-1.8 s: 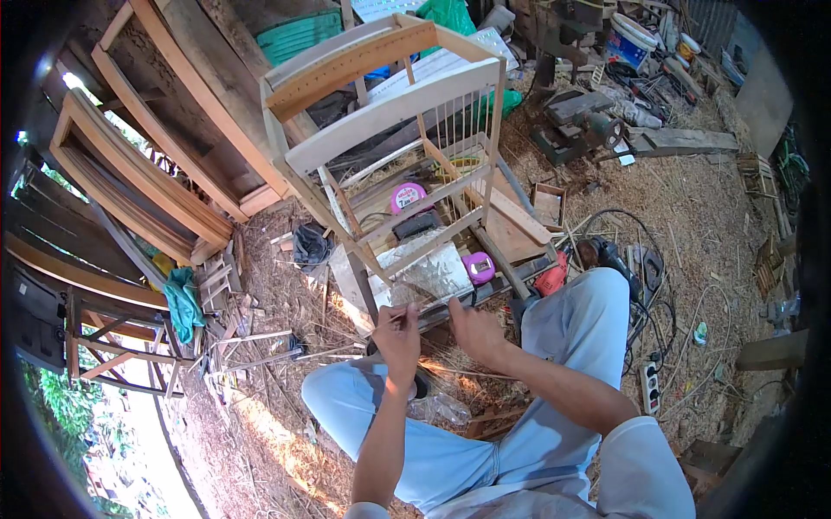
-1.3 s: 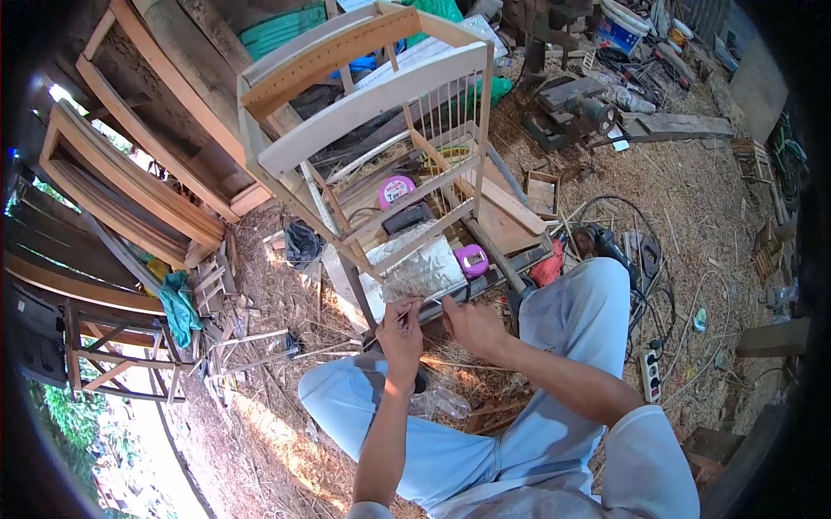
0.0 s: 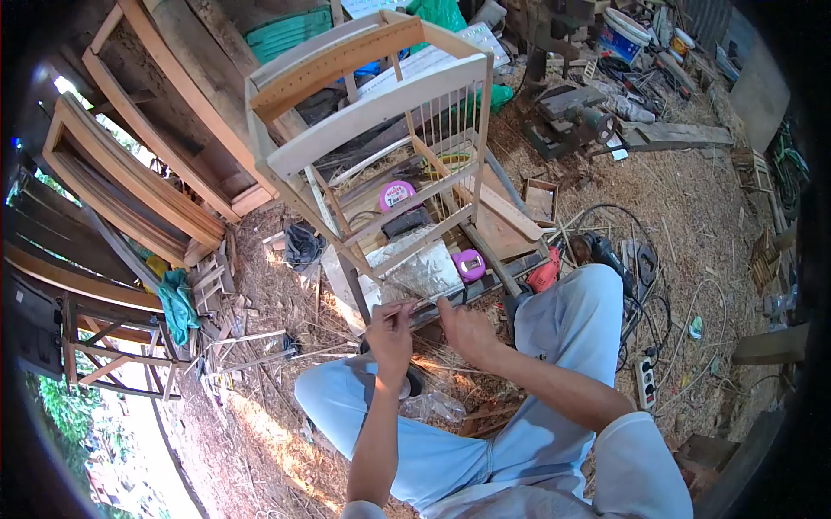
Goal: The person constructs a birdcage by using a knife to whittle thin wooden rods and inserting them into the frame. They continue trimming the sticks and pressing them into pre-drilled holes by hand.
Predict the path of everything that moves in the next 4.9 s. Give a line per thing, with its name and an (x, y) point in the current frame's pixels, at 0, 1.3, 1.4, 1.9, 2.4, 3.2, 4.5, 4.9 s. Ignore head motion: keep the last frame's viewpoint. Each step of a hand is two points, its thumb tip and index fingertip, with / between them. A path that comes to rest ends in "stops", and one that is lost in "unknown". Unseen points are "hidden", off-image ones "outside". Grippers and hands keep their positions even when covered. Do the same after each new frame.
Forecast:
wooden birdcage frame: (380, 153) (376, 143) (376, 144) (374, 143) (374, 141) (362, 139) stops
black-handled knife: (427, 309) (491, 209) (490, 211) (489, 213) (487, 216) (473, 202) (476, 212) (477, 211)
thin wooden rod: (415, 305) (349, 188) (345, 188) (356, 176) (373, 161) (340, 163) (314, 102) (334, 92)
left hand: (402, 304)/(396, 310) (422, 222)/(427, 213) (420, 223)/(426, 213) (426, 220)/(429, 213) (429, 221)/(431, 215) (422, 213)/(422, 207) (405, 182)/(407, 171) (401, 182)/(406, 170)
right hand: (450, 315)/(450, 306) (487, 231)/(487, 222) (484, 232)/(485, 224) (482, 236)/(483, 226) (482, 238)/(485, 228) (473, 215)/(475, 186) (479, 228)/(478, 208) (478, 228)/(477, 206)

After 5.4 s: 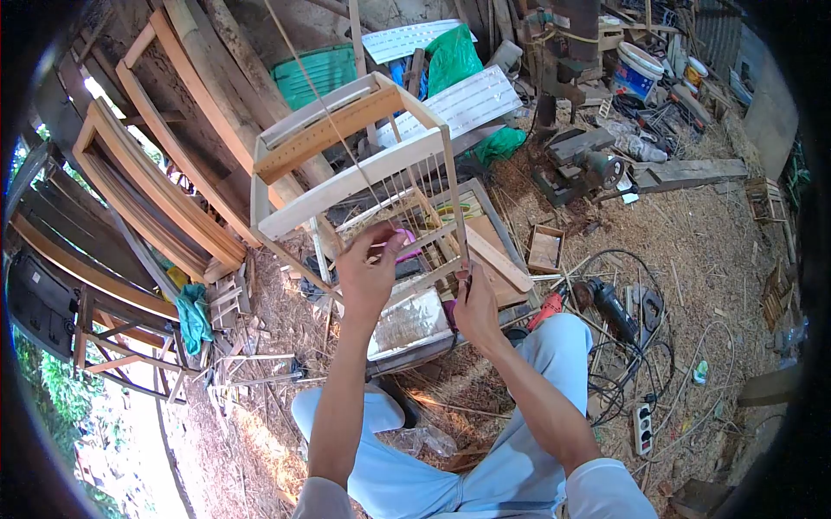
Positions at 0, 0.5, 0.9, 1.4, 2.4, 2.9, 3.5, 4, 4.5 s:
thin wooden rod: (340, 136) (367, 131) (372, 140) (373, 163) (358, 161) (363, 173) (365, 174) stops
left hand: (398, 233)/(395, 227) (401, 232)/(396, 226) (404, 239)/(399, 234) (403, 238)/(398, 234) (411, 268)/(410, 263) (413, 269)/(414, 264) stops

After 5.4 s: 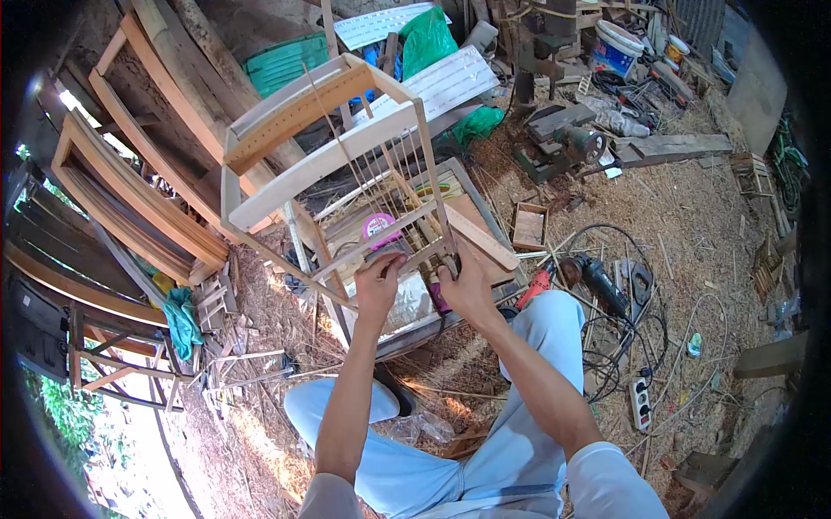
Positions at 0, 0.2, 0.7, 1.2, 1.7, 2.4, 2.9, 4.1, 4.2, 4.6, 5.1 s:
wooden birdcage frame: (345, 180) (346, 179) (347, 180) (347, 183) (347, 181) (349, 181) (349, 184) (288, 217) (292, 220) (326, 225) (368, 230)
black-handled knife: (454, 247) (454, 246) (453, 247) (453, 246) (455, 248) (454, 245) (456, 248) (408, 212) (411, 218) (435, 257) (462, 298)
thin wooden rod: (348, 161) (349, 160) (354, 166) (354, 170) (357, 168) (359, 168) (363, 169) (225, 204) (221, 212) (244, 197) (278, 194)
left hand: (397, 257)/(398, 251) (398, 256)/(398, 249) (399, 255)/(400, 249) (398, 258)/(398, 253) (402, 257)/(401, 253) (401, 259)/(403, 253) (403, 260)/(404, 253) (245, 213)/(247, 210) (241, 219)/(245, 216) (254, 213)/(259, 212) (271, 192)/(282, 190)
right hand: (446, 266)/(458, 226) (445, 265)/(457, 227) (445, 266)/(457, 228) (444, 267)/(456, 230) (448, 266)/(458, 228) (447, 265)/(458, 225) (447, 267)/(457, 230) (398, 237)/(390, 214) (400, 246)/(393, 224) (419, 283)/(414, 261) (447, 316)/(444, 296)

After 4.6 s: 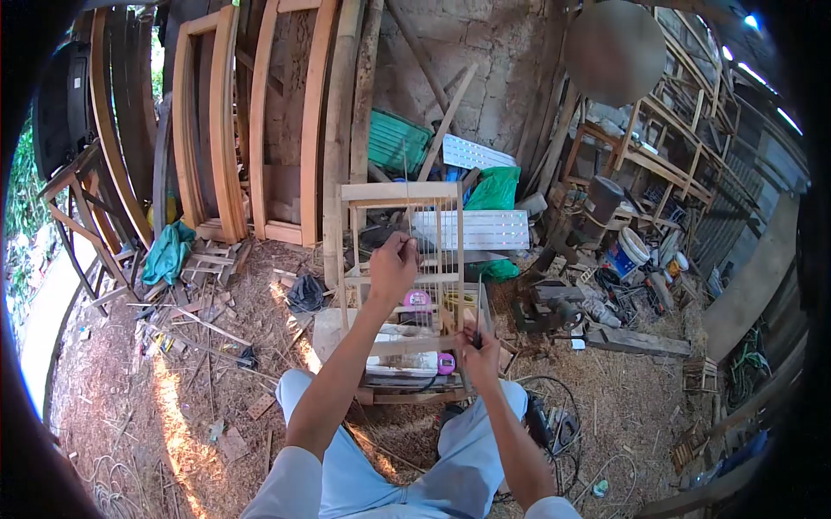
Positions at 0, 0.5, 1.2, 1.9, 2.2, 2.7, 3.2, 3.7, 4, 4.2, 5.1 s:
wooden birdcage frame: (403, 275) (422, 294) (423, 276) stops
black-handled knife: (476, 324) (473, 359) (495, 252) (440, 202) (435, 191) (443, 193) (435, 196) (433, 199) (433, 204) (432, 205) (426, 216)
thin wooden rod: (409, 227) (432, 241) (444, 264) (442, 249) (436, 236) (444, 235) stops
left hand: (409, 239)/(410, 241) (431, 238)/(434, 241) (443, 260)/(444, 262) (442, 232)/(446, 234) (437, 214)/(442, 217) (446, 218)/(446, 219) stops
right hand: (460, 335)/(462, 322) (458, 367)/(462, 354) (494, 265)/(497, 255) (450, 207)/(446, 194) (443, 197)/(439, 186) (455, 201)/(449, 189) (449, 202)/(447, 193) (448, 202)/(447, 193) (450, 204)/(448, 195) (450, 205)/(449, 197) (452, 213)/(453, 203)

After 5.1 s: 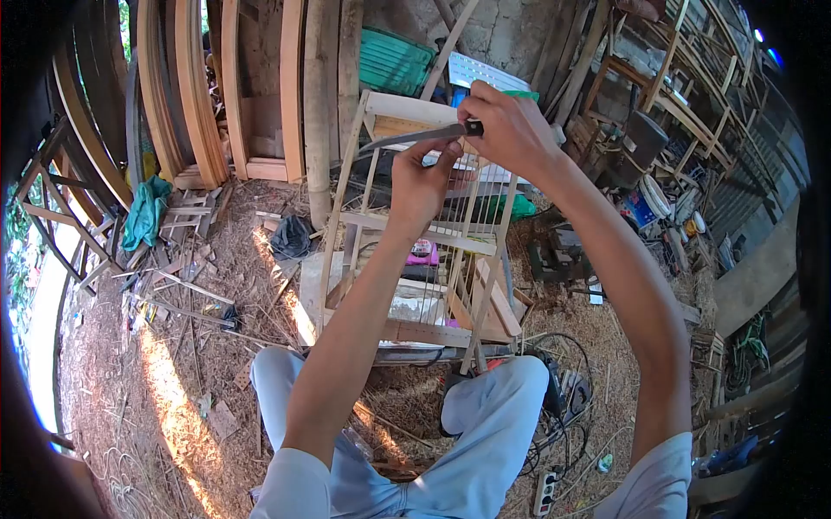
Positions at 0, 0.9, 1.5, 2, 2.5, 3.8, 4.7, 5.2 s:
black-handled knife: (431, 134) (449, 125) (576, 168) (458, 197) (607, 34) (442, 210) (455, 215) (539, 81)
thin wooden rod: (458, 156) (461, 164) (467, 192) (472, 212) (464, 220) (462, 234) (468, 226) (461, 229)
left hand: (459, 144)/(461, 136) (460, 156)/(462, 148) (466, 195)/(465, 187) (467, 219)/(471, 221) (462, 218)/(468, 216) (461, 228)/(468, 237) (462, 213)/(468, 228) (459, 223)/(463, 226)
right hand: (472, 130)/(474, 115) (481, 137)/(474, 118) (569, 200)/(587, 179) (484, 216)/(459, 202) (628, 67)/(604, 73) (466, 221)/(468, 227) (482, 217)/(460, 200) (554, 112)/(542, 110)

